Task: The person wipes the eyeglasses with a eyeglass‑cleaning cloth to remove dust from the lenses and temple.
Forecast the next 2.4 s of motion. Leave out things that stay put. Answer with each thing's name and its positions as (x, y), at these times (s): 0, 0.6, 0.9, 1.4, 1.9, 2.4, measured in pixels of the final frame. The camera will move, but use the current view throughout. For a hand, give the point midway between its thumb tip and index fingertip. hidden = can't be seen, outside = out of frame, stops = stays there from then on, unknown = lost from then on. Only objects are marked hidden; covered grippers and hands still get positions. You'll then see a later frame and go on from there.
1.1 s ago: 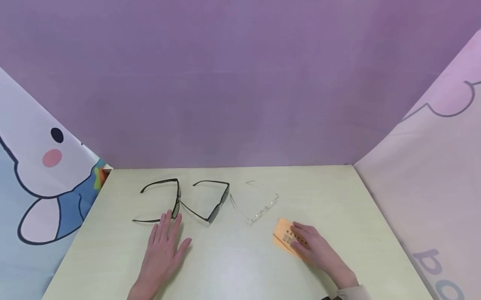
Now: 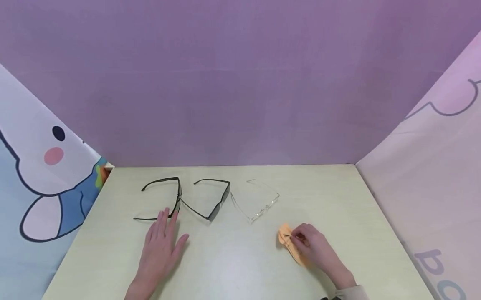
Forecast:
orange cleaning cloth: (289, 242) (290, 242) (290, 242) (289, 243) (284, 244) (280, 242)
left hand: (179, 224) (173, 214) stops
right hand: (291, 240) (291, 239) (291, 239) (289, 240) (283, 242) (279, 239)

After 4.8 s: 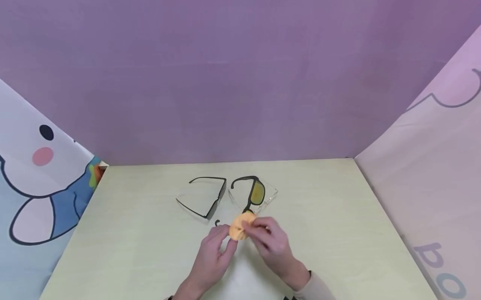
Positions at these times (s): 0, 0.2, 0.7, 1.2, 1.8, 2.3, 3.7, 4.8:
orange cleaning cloth: (244, 227) (246, 228) (249, 223) (251, 221) (252, 219) (250, 222) (251, 219) (244, 229)

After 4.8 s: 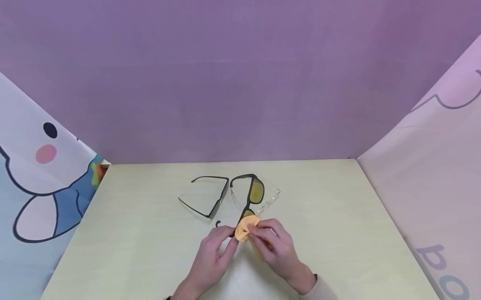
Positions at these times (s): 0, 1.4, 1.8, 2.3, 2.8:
black sunglasses with yellow lenses: (250, 205) (258, 215) (259, 215) (261, 217) (263, 218)
orange cleaning cloth: (249, 230) (266, 216) (268, 214) (276, 209) (277, 208)
left hand: (240, 237) (245, 248) stops
right hand: (251, 232) (266, 212) (268, 210) (273, 205) (276, 203)

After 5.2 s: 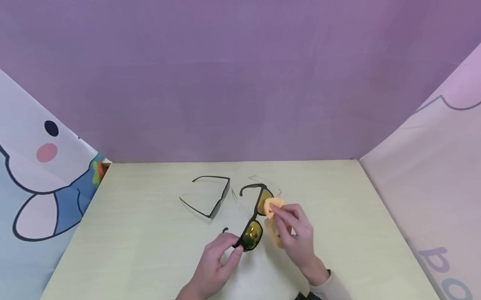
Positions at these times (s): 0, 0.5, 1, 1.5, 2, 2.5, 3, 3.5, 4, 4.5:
black sunglasses with yellow lenses: (256, 216) (263, 217) (266, 219) (269, 220) (268, 219) (267, 220) stops
orange cleaning cloth: (274, 216) (271, 221) (252, 233) (264, 245) (263, 247) (263, 251) stops
right hand: (272, 212) (268, 221) (252, 230) (252, 232) (249, 231) (250, 233) stops

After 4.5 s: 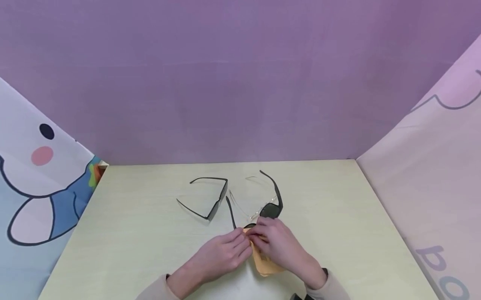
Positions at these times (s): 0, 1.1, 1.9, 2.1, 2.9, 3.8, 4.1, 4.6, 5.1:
orange cleaning cloth: (261, 254) (259, 247) (262, 258) (263, 242) (276, 225) (278, 223) (272, 236) stops
right hand: (247, 236) (250, 231) (248, 235) (255, 224) (272, 213) (273, 211) (268, 218) stops

